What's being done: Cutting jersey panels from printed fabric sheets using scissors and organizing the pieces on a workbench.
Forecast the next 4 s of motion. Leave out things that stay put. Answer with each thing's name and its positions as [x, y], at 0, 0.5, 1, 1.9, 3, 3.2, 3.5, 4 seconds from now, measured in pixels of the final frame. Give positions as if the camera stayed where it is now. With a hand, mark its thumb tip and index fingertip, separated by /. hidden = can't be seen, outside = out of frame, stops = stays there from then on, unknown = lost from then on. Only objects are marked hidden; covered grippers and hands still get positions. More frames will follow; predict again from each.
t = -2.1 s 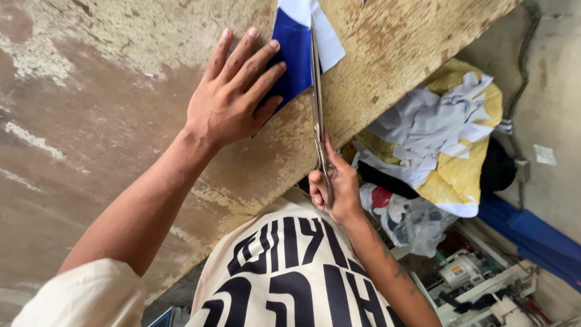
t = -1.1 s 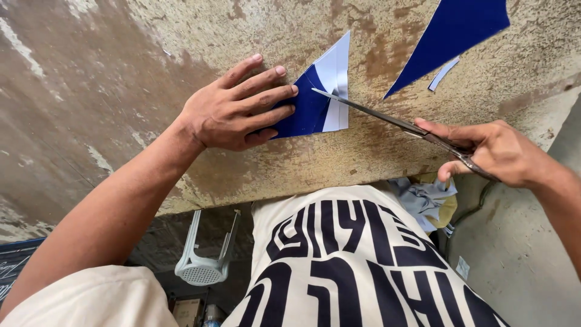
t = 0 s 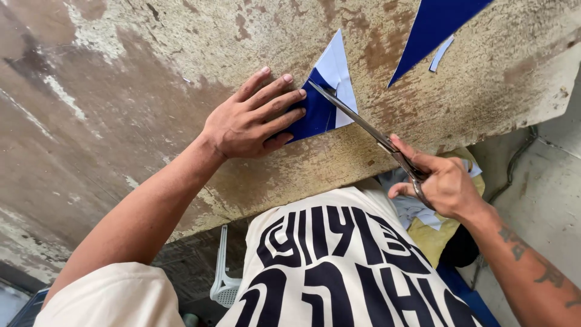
large metal scissors: [377, 138] [366, 138] [482, 83] [514, 27] stops
pointed blue fabric piece: [314, 111] [313, 108] [300, 115] outside stops
pointed blue fabric piece: [434, 29] [434, 29] [434, 29] [434, 29] outside outside outside outside
left hand: [294, 134]/[304, 110] [295, 136]/[305, 111] [317, 99]/[313, 82] outside outside outside outside outside
right hand: [394, 194]/[394, 142] [389, 188]/[381, 143] [437, 135]/[484, 105] [493, 113]/[533, 64] outside outside outside outside

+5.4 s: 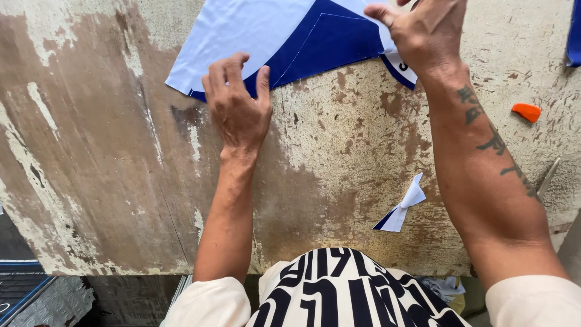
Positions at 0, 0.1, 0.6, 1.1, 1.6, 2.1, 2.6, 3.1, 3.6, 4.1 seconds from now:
large metal scissors: [547, 179] [547, 179] [547, 179] [547, 179] [534, 250] [426, 170] [415, 133] [406, 133] [390, 125] [385, 122]
left hand: [266, 68]/[249, 59] [268, 72]/[260, 56] [272, 75]/[254, 54] [357, 85]/[352, 59] [357, 82]/[352, 58] [353, 79]/[350, 55] stops
right hand: [355, 14]/[392, 11] [349, 33]/[392, 16] [357, 33]/[399, 14] [480, 248]/[511, 244] [482, 267]/[517, 247] [441, 187]/[418, 161] [410, 187]/[415, 142] [403, 177]/[411, 141] [406, 161]/[404, 139] [381, 175]/[397, 141]

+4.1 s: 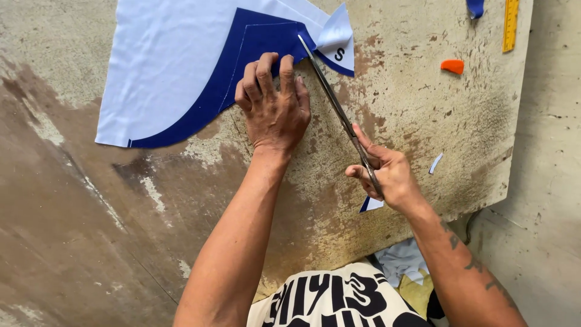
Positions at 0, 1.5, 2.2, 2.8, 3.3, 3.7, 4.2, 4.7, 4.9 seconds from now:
large metal scissors: [347, 125] [378, 128] [470, 218] [408, 216] [390, 209] [374, 194] [391, 96] [372, 104] [370, 114]
pointed blue fabric piece: [271, 45] [275, 56] [318, 171] [311, 161] stops
large white offcut with curved blue edge: [177, 65] [177, 65] [265, 125] [305, 90] stops
white and blue scrap marked S: [337, 42] [408, 59] [425, 61] stops
left hand: [295, 82]/[287, 60] [291, 86]/[291, 67] [336, 196]/[331, 183] [329, 171]/[304, 166] [328, 171]/[303, 166] [328, 171]/[302, 165] [327, 177]/[303, 171] stops
right hand: [352, 166]/[356, 130] [367, 140]/[366, 121] [451, 217]/[442, 181] [418, 206]/[398, 185] [404, 220]/[391, 177] [393, 195]/[380, 168] [448, 97]/[392, 80] [423, 97]/[377, 84] [426, 111]/[376, 92]

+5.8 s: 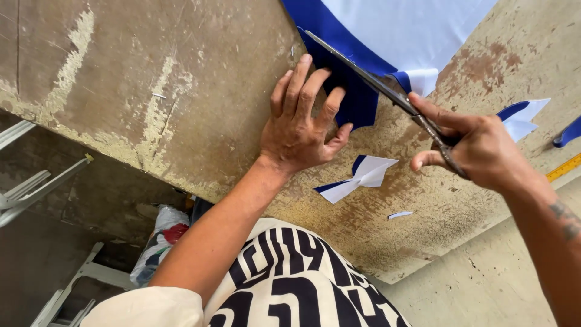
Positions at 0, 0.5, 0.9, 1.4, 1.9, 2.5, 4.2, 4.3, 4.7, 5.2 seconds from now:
large metal scissors: [395, 98] [381, 96] [369, 98] [463, 231] [422, 260] [459, 263] hidden hidden hidden hidden
pointed blue fabric piece: [350, 94] [350, 94] [350, 94] [337, 146] outside [574, 95] stops
large white offcut with curved blue edge: [390, 35] [390, 35] [390, 35] [390, 35] [390, 35] outside hidden hidden hidden hidden
left hand: [350, 122]/[339, 93] [349, 121]/[339, 92] [350, 125]/[339, 94] [348, 147]/[347, 127] outside [488, 97]/[517, 28] unknown
right hand: [419, 164]/[414, 103] [397, 161]/[400, 99] [382, 164]/[382, 90] [416, 254]/[449, 221] [386, 274]/[418, 256] [413, 256]/[445, 251] outside outside outside [315, 150]/[325, 129]

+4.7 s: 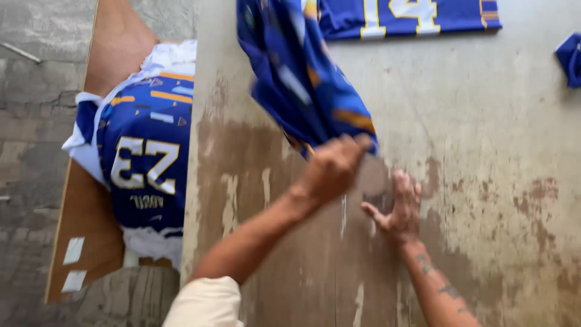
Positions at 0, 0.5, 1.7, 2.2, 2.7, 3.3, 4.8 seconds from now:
blue jersey sheet number 1: [304, 77] [358, 221] hidden hidden [389, 168] [378, 183] [374, 206]
left hand: [357, 150]/[362, 153] [326, 286]/[324, 237] unknown
right hand: [363, 208]/[396, 174] [508, 297]/[504, 281] unknown

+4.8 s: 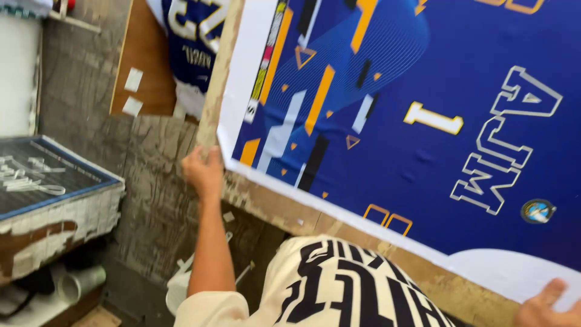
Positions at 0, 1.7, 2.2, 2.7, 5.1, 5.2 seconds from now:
blue jersey sheet number 1: [418, 123] [393, 202] stops
blue jersey sheet number 77: hidden hidden outside [507, 111] [454, 88] [442, 100]
right hand: [563, 277]/[573, 290] outside unknown

